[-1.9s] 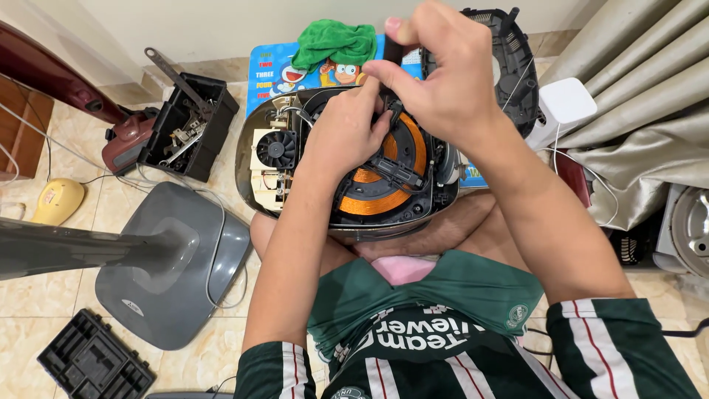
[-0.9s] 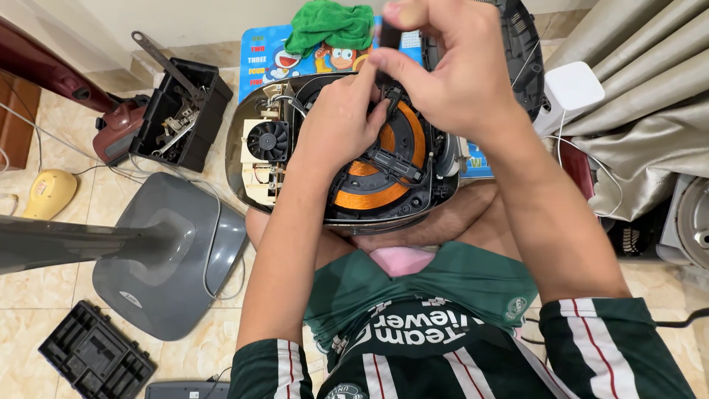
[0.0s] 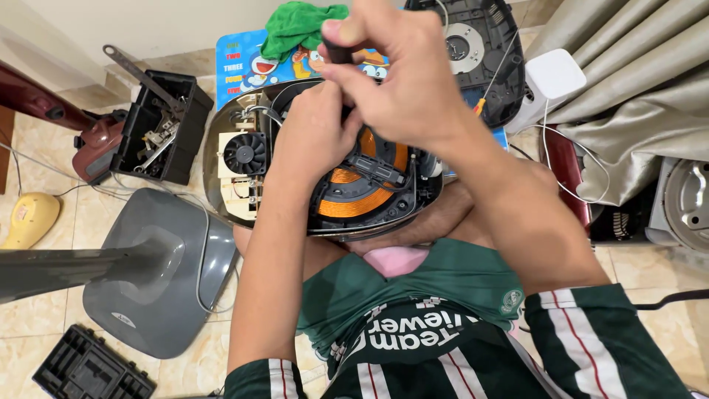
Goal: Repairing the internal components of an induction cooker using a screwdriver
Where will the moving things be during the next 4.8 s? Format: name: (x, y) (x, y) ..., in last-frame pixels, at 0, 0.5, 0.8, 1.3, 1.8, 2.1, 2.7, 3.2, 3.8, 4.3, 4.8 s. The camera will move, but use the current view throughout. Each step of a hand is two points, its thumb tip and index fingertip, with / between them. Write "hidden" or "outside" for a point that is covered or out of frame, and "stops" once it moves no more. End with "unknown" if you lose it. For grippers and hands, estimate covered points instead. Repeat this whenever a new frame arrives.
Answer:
black-handled screwdriver: (340, 58) (413, 7) (489, 13) (494, 60) (489, 59) (486, 60) (486, 60) (467, 48) (445, 103) (489, 79) (461, 50)
opened induction cooker with copper coil: (325, 158) (330, 157) (324, 154) (323, 154) (327, 151) (327, 147) (325, 148) (325, 144) (330, 145) (327, 151) (326, 152)
left hand: (358, 112)/(348, 96) (356, 112)/(356, 59) (354, 110)/(360, 62) (355, 110)/(362, 68) (360, 110)/(364, 75) (360, 110)/(364, 80) (361, 111)/(364, 84) (361, 111)/(366, 86) (384, 116)/(388, 81) (383, 93)/(391, 71) (391, 97)/(407, 69)
right hand: (333, 71)/(339, 50) (398, 23)/outside (476, 28)/(476, 21) (467, 60)/(467, 53) (470, 65)/(465, 58) (468, 65)/(466, 59) (468, 68)/(457, 60) (454, 51)/(448, 43) (405, 108)/(402, 88) (446, 69)/(439, 74) (519, 21)/(494, 19)

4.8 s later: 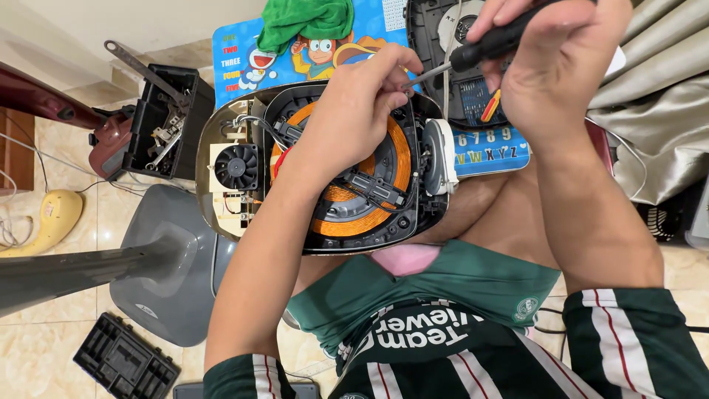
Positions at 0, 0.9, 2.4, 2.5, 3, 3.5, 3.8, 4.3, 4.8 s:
black-handled screwdriver: (479, 52) (479, 62) (413, 85) (413, 84) (401, 77) (398, 69) (388, 61) stops
left hand: (397, 102)/(414, 71) (393, 104)/(416, 81) (389, 107)/(401, 79) (390, 107)/(400, 80) (384, 109)/(391, 66) (387, 107)/(386, 80) (384, 106)/(383, 77) (390, 105)/(382, 95) (398, 82)/(394, 19)
right hand: (554, 21)/(522, 9) (528, 45)/(496, 30) (390, 102)/(390, 86) (388, 101)/(390, 82) (393, 90)/(386, 51) (398, 82)/(384, 50) (387, 79)/(394, 56) (382, 72)/(397, 57) (404, 100)/(392, 79)

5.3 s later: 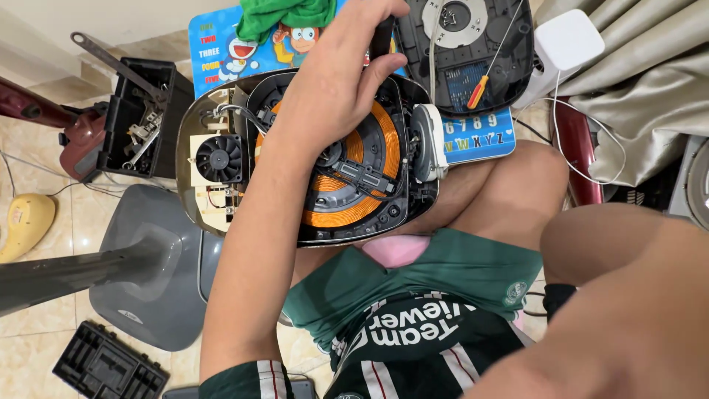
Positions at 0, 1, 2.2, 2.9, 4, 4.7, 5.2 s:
black-handled screwdriver: (380, 44) (369, 41) (378, 55) (379, 58) (369, 62) (369, 55) (376, 64)
left hand: (396, 61)/(401, 9) (381, 43)/outside (378, 92)/outside (370, 91)/outside stops
right hand: (540, 254)/(524, 254) (560, 359)/(546, 328) (378, 67)/(392, 47) (368, 70)/(391, 52) (370, 72)/(386, 55) (374, 71)/(384, 48) (365, 71)/(394, 63)

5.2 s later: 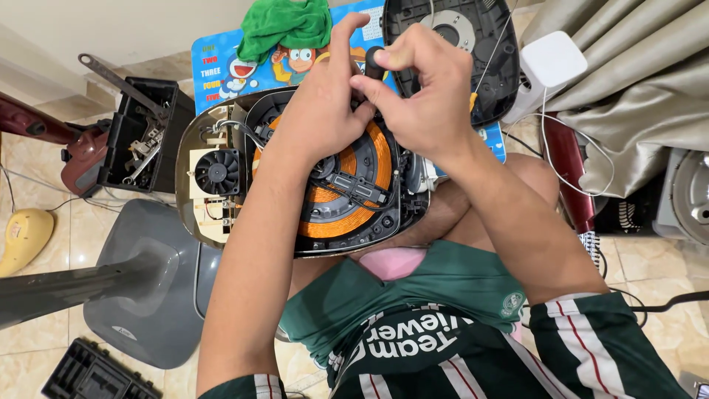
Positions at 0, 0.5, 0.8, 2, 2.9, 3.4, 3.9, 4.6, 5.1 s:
black-handled screwdriver: (371, 73) (470, 49) (498, 42) (493, 64) (462, 139) (444, 139) (430, 141) (390, 133) (419, 138)
left hand: (361, 100)/(359, 13) (363, 103)/(379, 31) (357, 94)/(370, 35) (375, 72)/outside (358, 175)/(357, 161) (362, 155)/(366, 125) (358, 173)/(356, 139) (356, 175)/(348, 139) (364, 175)/(356, 144)
right hand: (361, 80)/(387, 72) outside (476, 45)/(476, 31) (440, 71)/(444, 52) (450, 122)/(440, 121) (474, 87)/(462, 98) (490, 91)/(454, 95) (410, 79)/(403, 88) (468, 87)/(444, 94)

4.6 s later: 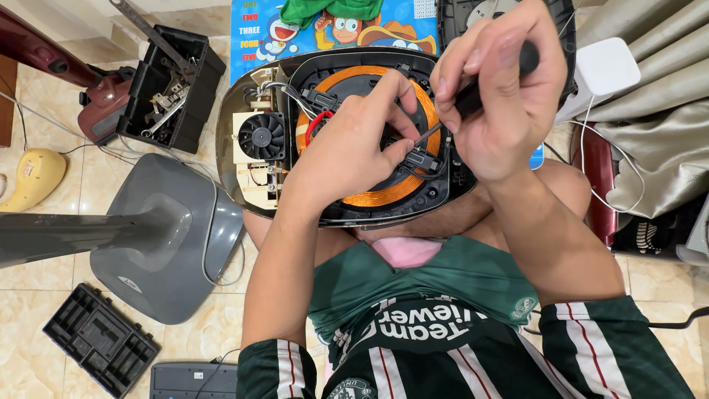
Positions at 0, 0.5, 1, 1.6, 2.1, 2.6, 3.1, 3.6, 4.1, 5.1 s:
black-handled screwdriver: (468, 101) (498, 108) (510, 117) (512, 111) (486, 101) (461, 92) (439, 101) (451, 100) (455, 108) (446, 107)
left hand: (401, 149)/(403, 110) (409, 150)/(410, 116) (408, 142)/(406, 115) (409, 144)/(411, 121) (411, 143)/(416, 124) (408, 149)/(409, 129) (400, 148)/(405, 127) (400, 145)/(406, 123) (403, 144)/(404, 129) (400, 144)/(405, 129)
right hand: (511, 42)/(488, 56) (573, 57)/(531, 67) (596, 76)/(559, 83) (601, 64)/(559, 73) (540, 48)/(514, 54) (522, 59)/(472, 37) (434, 113)/(473, 72) (422, 118)/(479, 88) (433, 125)/(489, 95) (439, 126)/(492, 87)

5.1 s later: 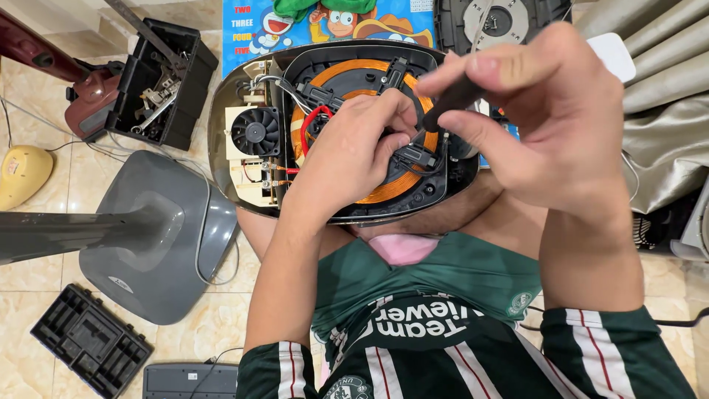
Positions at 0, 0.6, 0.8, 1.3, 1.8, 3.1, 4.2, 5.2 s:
black-handled screwdriver: (449, 103) (441, 109) (450, 99) (450, 100) (433, 116) (445, 107) hidden (521, 12)
right hand: (440, 122)/(496, 82) (435, 131)/(469, 92) (427, 125)/(471, 88) (424, 126)/(473, 86) (426, 135)/(465, 95) (428, 127)/(476, 94) outside (502, 21)/(507, 18)

